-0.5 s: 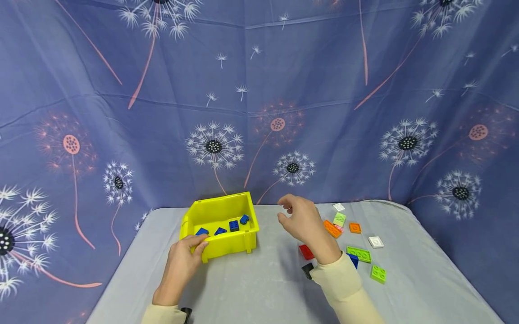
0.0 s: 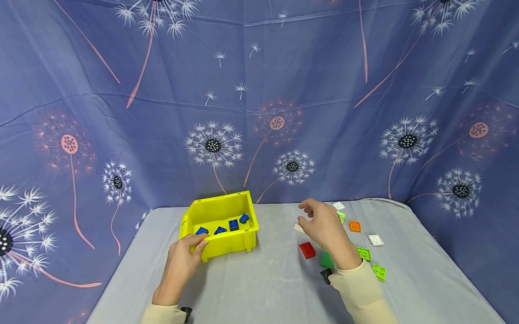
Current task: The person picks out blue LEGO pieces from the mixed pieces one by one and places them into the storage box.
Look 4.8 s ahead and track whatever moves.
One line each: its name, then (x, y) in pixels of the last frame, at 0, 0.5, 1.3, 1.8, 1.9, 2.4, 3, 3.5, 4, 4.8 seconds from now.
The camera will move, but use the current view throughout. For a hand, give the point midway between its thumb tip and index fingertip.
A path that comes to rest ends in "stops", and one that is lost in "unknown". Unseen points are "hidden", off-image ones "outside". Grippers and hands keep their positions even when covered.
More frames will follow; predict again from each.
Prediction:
blue square LEGO brick: (351, 260) (351, 260) (351, 260) (347, 254) (346, 254) (347, 254) (347, 255) (350, 247) (351, 237) (341, 219)
right hand: (305, 214) (329, 219) (351, 246) (352, 259) (352, 260) (352, 263) (353, 261) (354, 252) (354, 242) (342, 225)

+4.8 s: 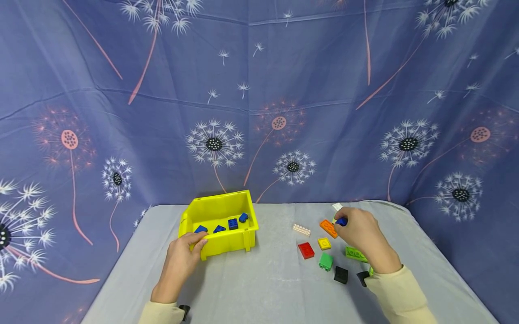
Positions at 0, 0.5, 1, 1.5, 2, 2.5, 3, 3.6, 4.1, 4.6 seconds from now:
blue square LEGO brick: (342, 221) (324, 207) (309, 198) (296, 190) (275, 188) (254, 187) (235, 191) (223, 198) (218, 203) hidden
right hand: (342, 226) (322, 210) (307, 199) (292, 191) (270, 189) (251, 189) (233, 193) (221, 201) (218, 207) (221, 211)

